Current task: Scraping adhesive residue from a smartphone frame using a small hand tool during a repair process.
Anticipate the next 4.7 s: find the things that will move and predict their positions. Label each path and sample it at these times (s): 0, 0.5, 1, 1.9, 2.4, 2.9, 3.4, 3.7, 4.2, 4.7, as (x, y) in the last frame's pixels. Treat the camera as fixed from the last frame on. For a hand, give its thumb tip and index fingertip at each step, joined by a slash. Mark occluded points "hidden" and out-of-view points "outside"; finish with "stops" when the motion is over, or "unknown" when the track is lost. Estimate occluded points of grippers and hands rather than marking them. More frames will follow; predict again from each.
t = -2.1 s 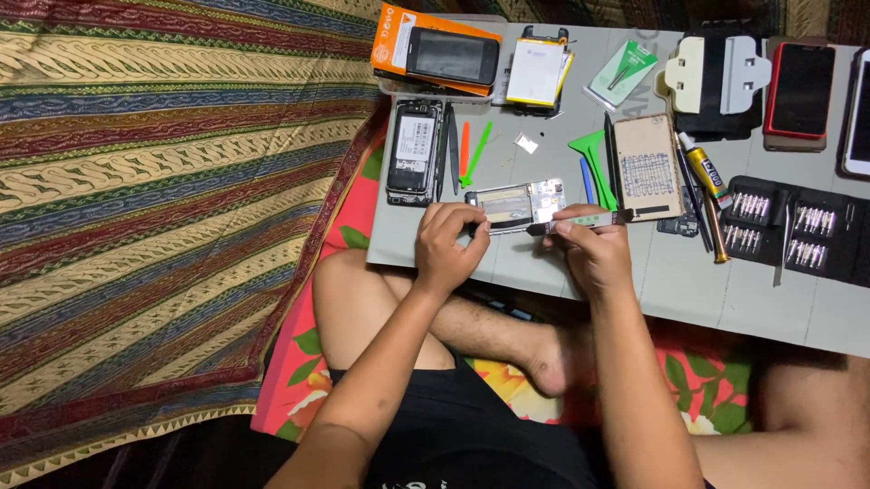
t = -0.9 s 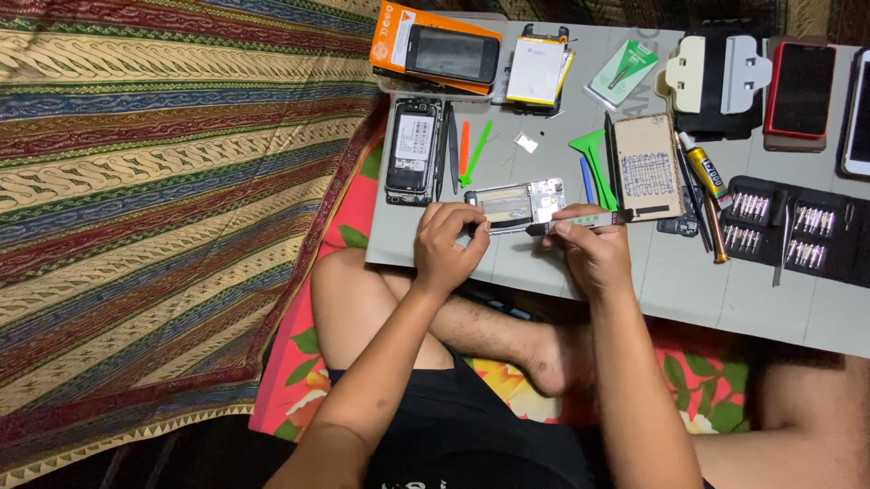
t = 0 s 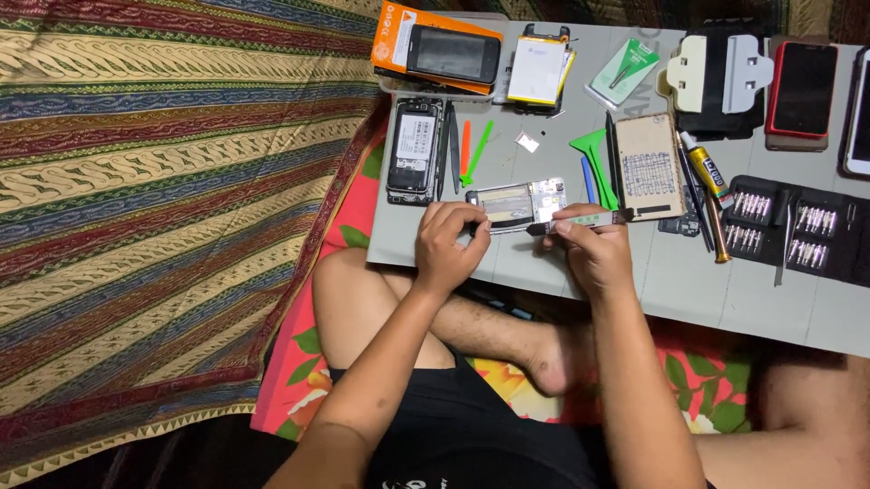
flat metal scraper tool: (580, 221) (580, 222) (580, 222) (581, 222) (580, 223) (580, 223) (580, 223) (594, 228) (536, 202) (512, 206)
left hand: (487, 219)/(484, 222) (488, 220)/(483, 224) (486, 220)/(483, 224) (486, 220)/(483, 223) (486, 221)/(483, 224) (486, 221)/(483, 224) (489, 222)/(481, 220) (501, 226)/(488, 202) (500, 220)/(493, 209) (497, 220)/(492, 208)
right hand: (558, 226)/(559, 215) (558, 227)/(559, 216) (558, 226)/(558, 216) (558, 228)/(559, 217) (558, 228)/(558, 217) (558, 228)/(559, 218) (558, 229)/(558, 219) (578, 223)/(564, 209) (545, 205)/(562, 197) (530, 205)/(543, 195)

